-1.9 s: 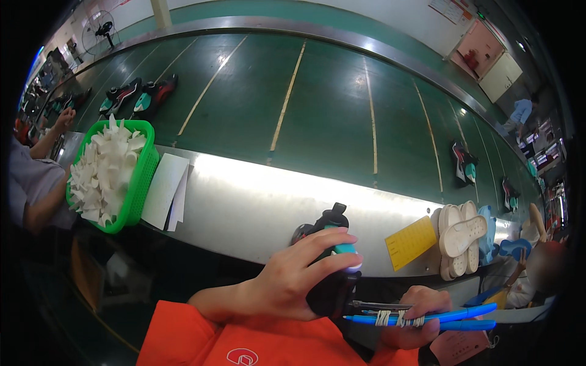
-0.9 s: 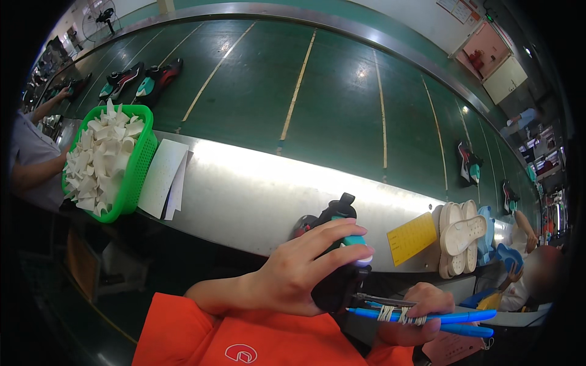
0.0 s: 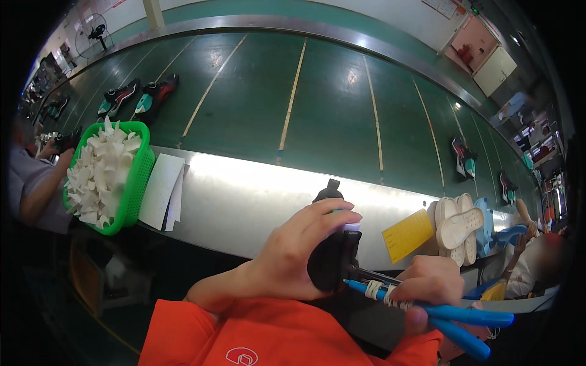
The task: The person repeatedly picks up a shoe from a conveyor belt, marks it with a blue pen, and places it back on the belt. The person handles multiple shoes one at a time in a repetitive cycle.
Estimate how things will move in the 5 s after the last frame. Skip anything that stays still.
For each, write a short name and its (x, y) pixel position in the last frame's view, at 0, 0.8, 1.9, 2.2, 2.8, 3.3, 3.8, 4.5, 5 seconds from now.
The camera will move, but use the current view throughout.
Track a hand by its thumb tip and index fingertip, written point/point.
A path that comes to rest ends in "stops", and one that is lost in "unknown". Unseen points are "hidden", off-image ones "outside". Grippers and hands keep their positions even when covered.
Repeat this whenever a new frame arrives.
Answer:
bundle of blue marking pens and compasses: (417, 302) (396, 257) (370, 235) (370, 235) (372, 234) stops
black and red shoe on teal last: (333, 242) (317, 238) (379, 129) stops
black and red shoe on teal last: (157, 97) (157, 97) (157, 97) (157, 97) (157, 97) (157, 97) (173, 94) (289, 191) (306, 207)
left hand: (340, 274)/(355, 218) (309, 294)/(323, 301) outside outside outside (195, 110)/(171, 109) (191, 105)/(165, 105) (266, 234)/(246, 196) (294, 172)/(276, 162)
right hand: (395, 319)/(391, 292) (405, 247)/(394, 248) (384, 226)/(371, 227) (384, 226)/(371, 228) (383, 226)/(373, 228) stops

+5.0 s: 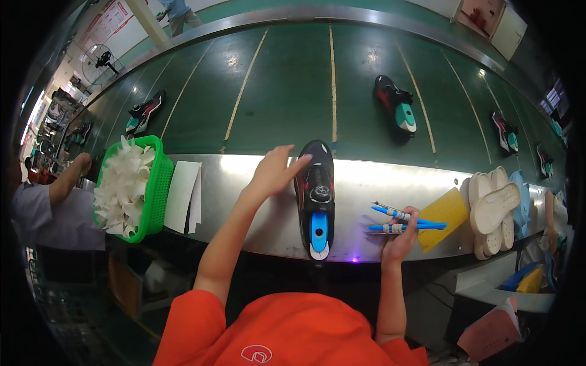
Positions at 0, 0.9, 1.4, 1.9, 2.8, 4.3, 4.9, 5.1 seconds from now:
bundle of blue marking pens and compasses: (404, 221) (452, 277) (420, 293) (417, 293) (420, 292) (467, 274) (421, 266) (421, 267)
black and red shoe on teal last: (316, 198) (341, 254) (343, 250) (343, 249) (345, 251) (350, 249) (332, 233) (331, 230)
left hand: (310, 161)/(294, 152) (372, 254)/(374, 221) (368, 251)/(378, 212) (375, 246)/(380, 215) (371, 252)/(379, 215) (378, 242)/(377, 212) (342, 189)/(321, 166) (335, 271)/(318, 225)
right hand: (416, 213)/(406, 213) (451, 270)/(469, 265) (406, 303)/(442, 294) (401, 314)/(439, 291) (417, 289)/(442, 294) (464, 263)/(486, 256) (439, 258)/(423, 257) (438, 254)/(423, 256)

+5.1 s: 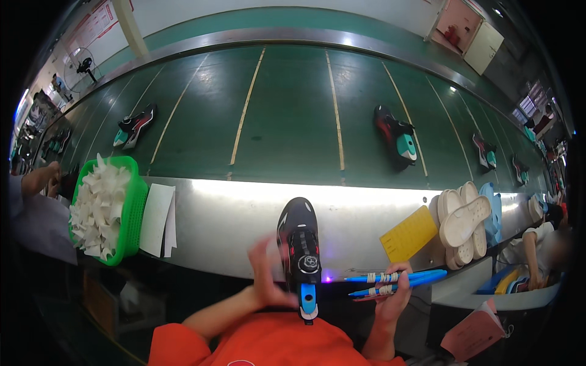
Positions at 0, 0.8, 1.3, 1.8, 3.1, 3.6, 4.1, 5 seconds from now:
bundle of blue marking pens and compasses: (392, 283) (421, 322) (410, 333) (409, 339) (435, 266) (419, 273) (373, 266) (365, 239)
black and red shoe on teal last: (301, 253) (317, 288) (321, 287) (324, 285) (326, 267) (376, 185) (397, 142) (397, 142)
left hand: (308, 292)/(288, 249) (331, 315)/(338, 276) (337, 314)/(342, 274) (338, 313)/(342, 270) (326, 309)/(340, 309) (369, 243)/(387, 223) unknown
right hand: (408, 270)/(393, 272) (451, 322)/(422, 315) (436, 339)/(412, 325) (427, 349)/(407, 330) (452, 256)/(439, 256) (432, 264)/(422, 265) (397, 259)/(384, 260) (375, 230)/(362, 233)

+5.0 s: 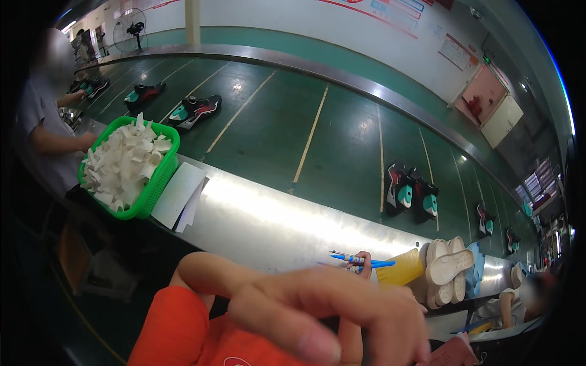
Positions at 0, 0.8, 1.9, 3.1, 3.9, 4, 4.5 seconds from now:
bundle of blue marking pens and compasses: (360, 263) (353, 269) (349, 268) (355, 263) (359, 281) (358, 279) (355, 274)
black and red shoe on teal last: (195, 111) (195, 111) (271, 148) (330, 231) (302, 241) stops
left hand: outside (286, 157)/(287, 136) (253, 166)/(249, 156) (341, 230)/(339, 207) (326, 248)/(329, 221) stops
right hand: (370, 256)/(359, 257) (366, 259)/(356, 261) (361, 259)/(351, 259) (347, 257)/(358, 255) (341, 281)/(378, 286) (340, 278)/(378, 284) (344, 282)/(375, 278)

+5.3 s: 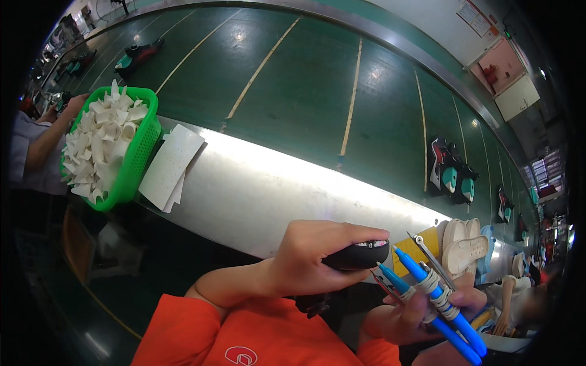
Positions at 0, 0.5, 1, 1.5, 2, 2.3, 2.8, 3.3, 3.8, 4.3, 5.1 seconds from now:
bundle of blue marking pens and compasses: (428, 298) (455, 311) (396, 281) (390, 280) (419, 312) (412, 331) (406, 326) (404, 331) (403, 331) (403, 336) (406, 335)
black and red shoe on teal last: (342, 265) (342, 265) (313, 220) (305, 230) (320, 267) (330, 264) (332, 260) (332, 259) (332, 258) (334, 258) (335, 253)
left hand: (364, 267)/(383, 233) (366, 262)/(380, 234) (331, 174)/(320, 156) (305, 297)/(314, 294) (320, 304)/(349, 276) (333, 302)/(363, 266) (334, 302)/(363, 260) (334, 302)/(363, 259) (334, 301)/(361, 257) (336, 298)/(363, 257) (335, 293)/(363, 251)
right hand: (427, 291)/(455, 286) (459, 301)/(481, 298) (412, 277)/(402, 269) (404, 273)/(392, 273) (437, 310)/(417, 305) (433, 333)/(415, 327) (429, 331)/(409, 320) (422, 341)/(405, 323) (422, 342)/(403, 325) (419, 350)/(404, 330) (403, 356)/(398, 326)

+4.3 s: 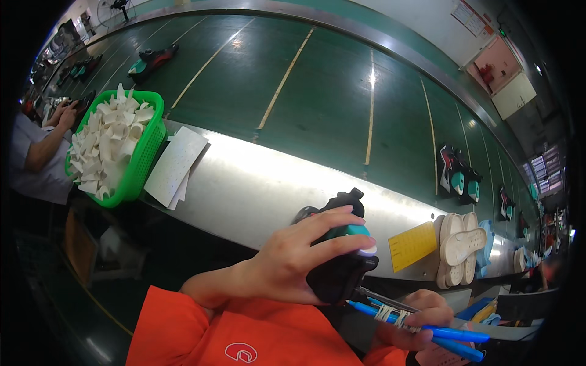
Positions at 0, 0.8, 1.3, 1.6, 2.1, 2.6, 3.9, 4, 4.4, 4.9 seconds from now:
bundle of blue marking pens and compasses: (410, 322) (414, 318) (423, 319) (429, 266) (389, 246) (385, 240) (379, 240) stops
black and red shoe on teal last: (340, 250) (340, 245) (346, 241) (325, 239) (338, 191) (359, 126) (370, 130) stops
left hand: (343, 287)/(368, 243) (342, 282)/(367, 237) (349, 276)/(374, 226) (321, 277)/(345, 272) (313, 250)/(331, 235) (355, 174)/(356, 143) (303, 271)/(306, 266) (302, 270)/(304, 265) (310, 265)/(311, 258) (288, 294)/(295, 290)
right hand: (428, 334)/(411, 317) (413, 338)/(405, 310) (425, 344)/(421, 315) (442, 262)/(430, 259) (403, 239)/(393, 238) (397, 233)/(387, 234) (393, 234)/(383, 232) (394, 235)/(383, 233) (391, 233)/(381, 231) (389, 233)/(381, 233)

